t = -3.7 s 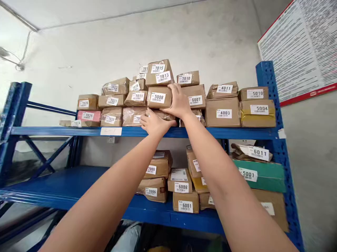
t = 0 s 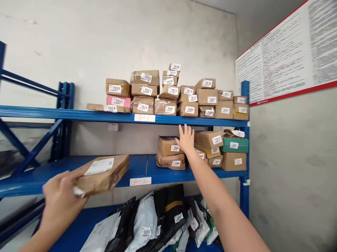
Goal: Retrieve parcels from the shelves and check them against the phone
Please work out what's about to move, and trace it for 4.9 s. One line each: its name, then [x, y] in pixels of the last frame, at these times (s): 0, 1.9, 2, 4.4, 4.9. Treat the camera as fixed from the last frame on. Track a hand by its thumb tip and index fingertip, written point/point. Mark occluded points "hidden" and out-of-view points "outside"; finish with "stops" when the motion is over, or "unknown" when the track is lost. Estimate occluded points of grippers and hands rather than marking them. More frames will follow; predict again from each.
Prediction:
flat brown cardboard parcel with white shipping label: [101, 174] [132, 163] [132, 163] hidden hidden
right hand: [177, 137]/[181, 125] [193, 127]/[201, 115] [194, 127]/[201, 115] unknown

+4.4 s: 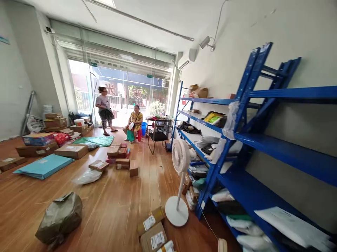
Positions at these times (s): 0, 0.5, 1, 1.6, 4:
flat brown cardboard parcel with white shipping label: hidden hidden [131, 140] [139, 123] hidden
smartphone with lit screen: hidden hidden [150, 140] [148, 124] [154, 113]

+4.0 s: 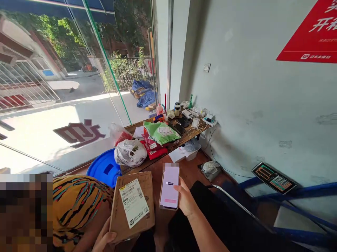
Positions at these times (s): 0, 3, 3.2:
smartphone with lit screen: [170, 186] [185, 128] [185, 128]
right hand: [174, 186]/[174, 178] [179, 119]/[178, 121] [178, 124]/[174, 127]

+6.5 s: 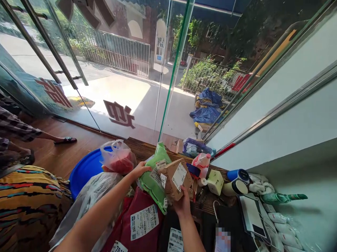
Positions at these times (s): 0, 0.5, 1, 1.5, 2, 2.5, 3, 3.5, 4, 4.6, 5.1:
flat brown cardboard parcel with white shipping label: [176, 179] [190, 204] [193, 226] [185, 234] [183, 237] [183, 238] [183, 238] [183, 237] [187, 247] outside [186, 249]
left hand: [154, 168]/[154, 169] [153, 180]/[153, 172] [163, 186]/[161, 175] [163, 185]/[162, 174] [163, 185]/[162, 174] [164, 184]/[163, 173] [165, 183]/[164, 172] [166, 183]/[167, 172] outside/[168, 229] outside/[162, 239] [158, 236]/[165, 224]
right hand: [180, 184]/[178, 178] [198, 216]/[195, 205] [204, 243]/[196, 226] [197, 249]/[191, 231] [195, 251]/[193, 234] [196, 251]/[193, 238] [196, 250]/[193, 235] outside/[193, 245] outside outside outside

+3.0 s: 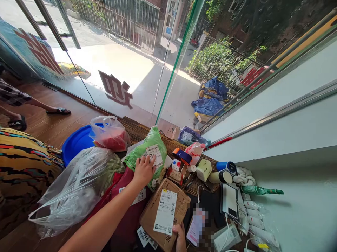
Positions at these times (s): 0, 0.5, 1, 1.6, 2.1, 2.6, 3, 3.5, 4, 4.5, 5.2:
flat brown cardboard parcel with white shipping label: [165, 213] [165, 213] [167, 223] [162, 231] [166, 225] [174, 236] [173, 233] [168, 235] [168, 236] [166, 231] [156, 155]
black plastic mailer labelled 1003: [146, 238] [146, 238] [146, 238] [146, 238] [146, 238] [146, 238] [146, 238] [146, 238] [146, 238] [146, 238] [160, 221]
left hand: [155, 166]/[155, 156] [156, 166]/[158, 156] [150, 230]/[152, 206] outside/[144, 214] [141, 212]/[149, 202] [157, 178]/[155, 163] [160, 181]/[158, 162] [162, 184]/[160, 164] outside/[156, 216] outside/[149, 207] [148, 158]/[148, 155]
right hand: [176, 225]/[175, 213] [174, 227]/[173, 220] [179, 247]/[178, 236] outside/[178, 235] outside/[181, 234] outside/[186, 251] outside/[186, 242] outside/[181, 250] outside/[182, 239] outside/[182, 236] [179, 237]/[175, 232]

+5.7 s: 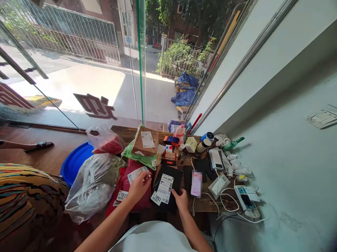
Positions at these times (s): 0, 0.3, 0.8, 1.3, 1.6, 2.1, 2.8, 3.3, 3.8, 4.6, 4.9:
black plastic mailer labelled 1003: [166, 188] [169, 185] [169, 181] [146, 137] stops
dark red plastic mailer labelled 7013: [132, 183] [132, 183] [132, 183] [132, 183] [132, 183] [132, 183] [139, 184] [136, 183] [136, 183] [168, 183] [168, 182]
left hand: [150, 177]/[151, 174] [160, 190]/[157, 187] [165, 185]/[163, 184] [144, 140]/[141, 136] [151, 145]/[154, 139] [157, 184]/[159, 178] [134, 182]/[127, 176] [128, 187]/[122, 189] unknown
right hand: [173, 189]/[179, 190] [177, 185]/[180, 185] [179, 183]/[180, 179] [182, 187]/[182, 188] [178, 194]/[180, 193] [171, 193]/[175, 189] [173, 192]/[175, 188] [148, 188]/[151, 183] [145, 187]/[147, 186] [173, 186]/[177, 175] [174, 184]/[184, 174]

